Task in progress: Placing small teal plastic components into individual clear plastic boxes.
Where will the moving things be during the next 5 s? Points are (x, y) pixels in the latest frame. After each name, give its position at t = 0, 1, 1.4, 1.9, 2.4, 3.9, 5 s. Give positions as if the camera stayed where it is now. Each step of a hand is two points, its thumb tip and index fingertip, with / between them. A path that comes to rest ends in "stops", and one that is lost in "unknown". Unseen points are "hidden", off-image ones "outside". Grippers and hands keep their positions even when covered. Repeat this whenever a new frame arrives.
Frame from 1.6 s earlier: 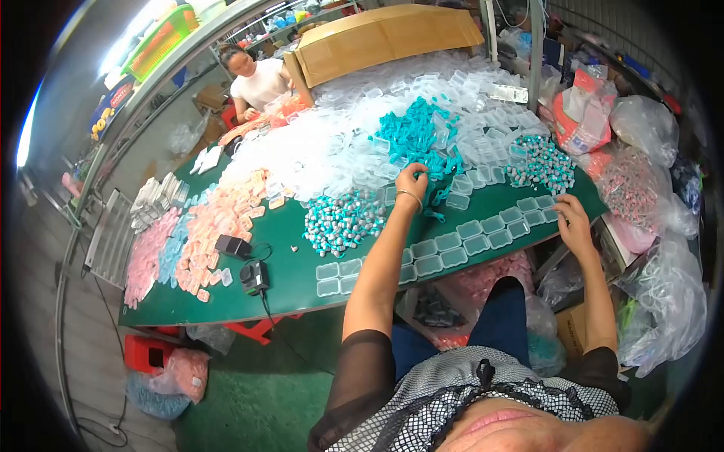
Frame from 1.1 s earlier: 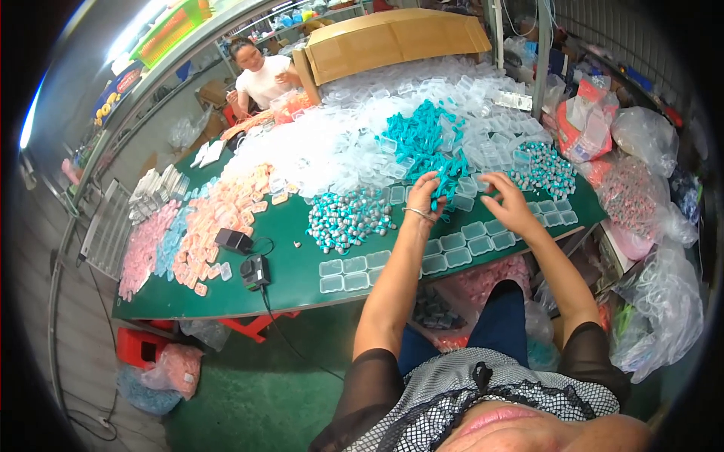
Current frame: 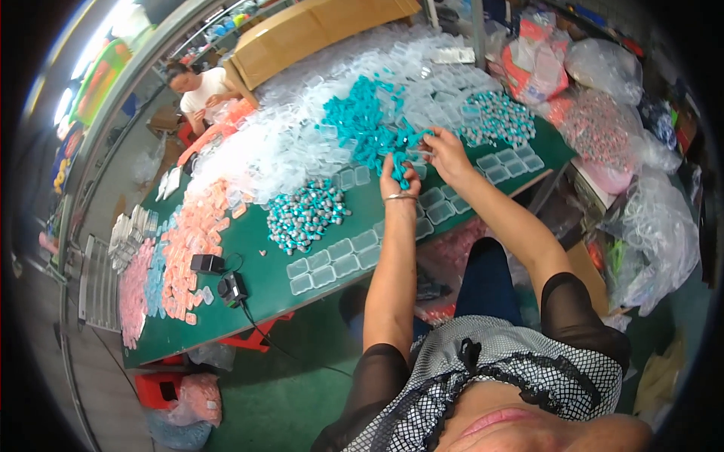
bunch of teal cords: (399, 171) (409, 172) (415, 171) (447, 165) (447, 170) (456, 174) (453, 179)
left hand: (388, 153)/(393, 153) (398, 154)/(402, 151) (407, 152)/(410, 149) (439, 148)/(443, 143) (441, 151)/(444, 147) (453, 154)/(457, 151) (444, 157)/(452, 156)
right hand: (425, 135)/(424, 131) (532, 162)/(525, 155) (531, 168)/(529, 162) (465, 159)/(459, 146) (516, 165)/(513, 157) (480, 145)/(476, 140) (470, 171)/(463, 161)

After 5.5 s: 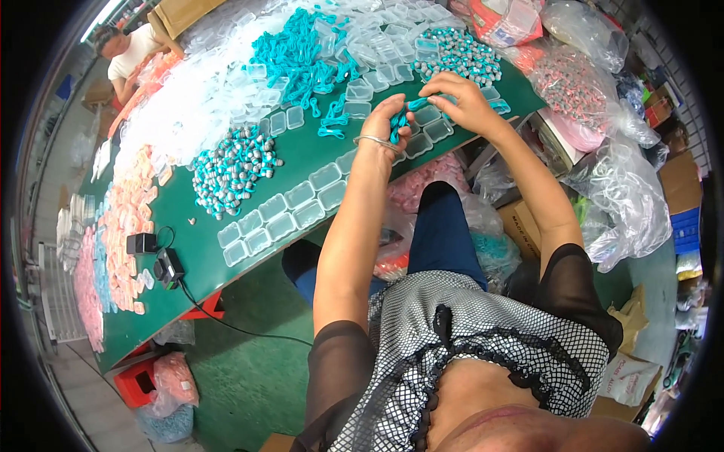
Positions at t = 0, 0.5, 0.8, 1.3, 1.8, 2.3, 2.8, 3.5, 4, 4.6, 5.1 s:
bunch of teal cords: (397, 123) (392, 124) (398, 131) (390, 141) (371, 138) (370, 145) (366, 148) (343, 147) (342, 151) (340, 157) (319, 166)
coiled teal cord: (420, 103) (435, 129) stops
coiled teal cord: hidden hidden hidden (404, 113) (411, 142) hidden hidden hidden hidden hidden hidden
left hand: (399, 97)/(401, 96) (389, 102)/(397, 96) (399, 107)/(407, 100) (397, 117)/(393, 101) (371, 113)/(376, 107) (356, 106)/(377, 113) (342, 102)/(375, 110) (341, 133)/(339, 119) (338, 132)/(337, 117) (328, 127)/(337, 123) (306, 136)/(312, 128)
right hand: (431, 99)/(425, 93) (448, 127)/(441, 122) (421, 113)/(410, 100) (416, 112)/(409, 108) (424, 143)/(421, 139) (380, 132)/(368, 123) (373, 134)/(363, 124) (396, 152)/(391, 147) (392, 150)/(384, 144) (348, 147)/(337, 140) (372, 170)/(365, 162)

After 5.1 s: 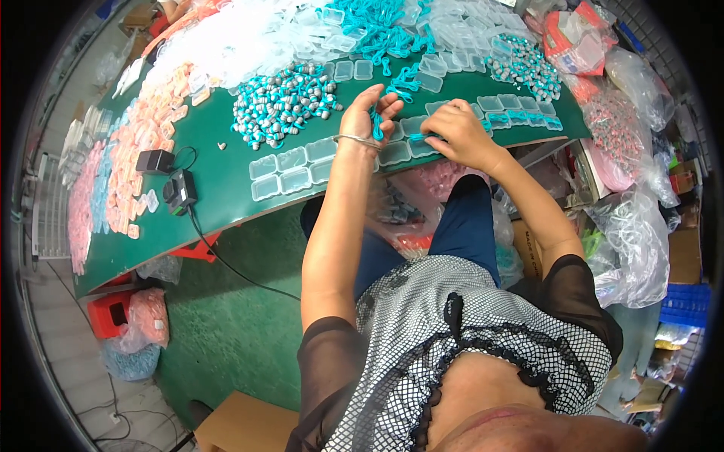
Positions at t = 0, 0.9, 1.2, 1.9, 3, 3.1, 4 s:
bunch of teal cords: (377, 123) (379, 122) (350, 122) (347, 129) hidden hidden hidden
left hand: (373, 90)/(378, 85) (370, 98)/(375, 85) (340, 101)/(341, 88) (340, 111)/(342, 97) (309, 122)/(311, 112) (314, 124)/(315, 115) (410, 92)/(412, 77)
right hand: (431, 141)/(428, 132) (394, 134)/(387, 127) (404, 145)/(398, 133) (394, 145)/(390, 138) (369, 162)/(366, 156) (365, 162)/(364, 156) (424, 68)/(411, 64)

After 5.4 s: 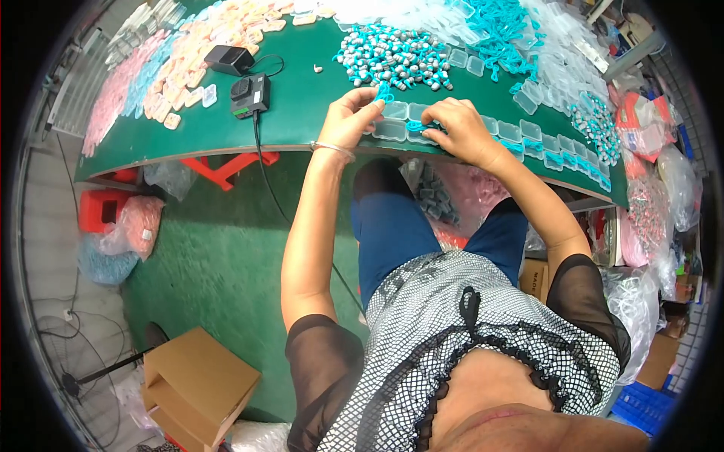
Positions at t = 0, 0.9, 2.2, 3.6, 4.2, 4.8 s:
coiled teal cord: (385, 94) (387, 110) (381, 122) (380, 122) (387, 123) (387, 123)
coiled teal cord: (380, 97) (369, 103) (349, 118) stops
left hand: (383, 101)/(381, 93) (365, 100)/(371, 101) (345, 120)/(344, 106) (341, 115)/(343, 104) (335, 102)/(336, 89) (361, 81)/(359, 79)
right hand: (427, 135)/(428, 122) (397, 113)/(391, 97) (394, 128)/(393, 122) (394, 124)/(392, 125) (415, 125)/(411, 118) (536, 138)/(534, 134)

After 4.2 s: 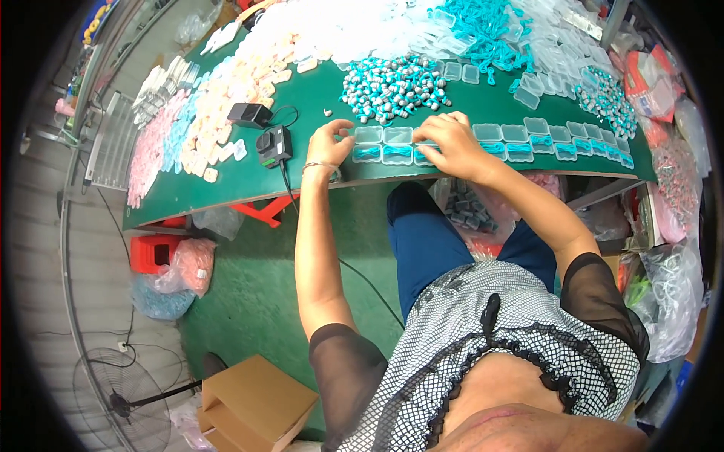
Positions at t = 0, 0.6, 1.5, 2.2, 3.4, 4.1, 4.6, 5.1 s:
teal and grey earplug: hidden (362, 112) (391, 127) (344, 159) (362, 154) stops
teal and grey earplug: hidden hidden (590, 106) (435, 146) (378, 149) (367, 153) (359, 155) hidden
teal and grey earplug: hidden hidden hidden hidden hidden hidden (344, 114) (372, 125)
left hand: (351, 139)/(351, 126) (371, 114)/(369, 113) (391, 130)/(389, 123) (353, 160)/(351, 152) (361, 155)/(360, 150) (355, 122)/(343, 122) (343, 115)/(337, 112) (369, 130)/(366, 125)
right hand: (423, 148)/(419, 142) (543, 133)/(541, 129) (589, 107)/(590, 105) (440, 149)/(438, 144) (379, 151)/(380, 149) (485, 129)/(483, 129) (594, 107)/(592, 101) (595, 105)/(596, 104)

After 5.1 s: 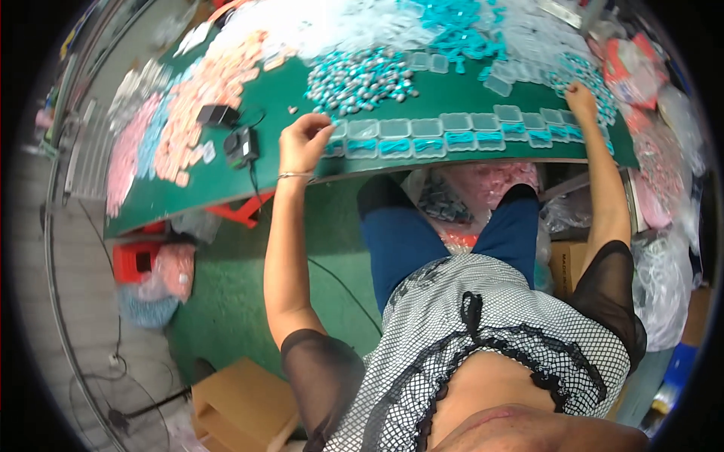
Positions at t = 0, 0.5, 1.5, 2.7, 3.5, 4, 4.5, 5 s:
teal and grey earplug: (333, 122) (348, 154) (352, 151) hidden hidden hidden hidden hidden
teal and grey earplug: (569, 89) (440, 118) (369, 148) hidden hidden hidden hidden hidden
left hand: (331, 127)/(327, 122) (347, 155)/(348, 148) (327, 129)/(327, 121) (344, 132)/(343, 123) (384, 152)/(385, 146) (384, 154)/(385, 150) (363, 109)/(368, 104) (367, 102)/(365, 102)
right hand: (569, 90)/(569, 89) (453, 119)/(449, 113) (378, 145)/(377, 141) (564, 91)/(560, 86) (412, 151)/(414, 146) (408, 150)/(408, 147) (428, 139)/(427, 134) (519, 115)/(519, 113)

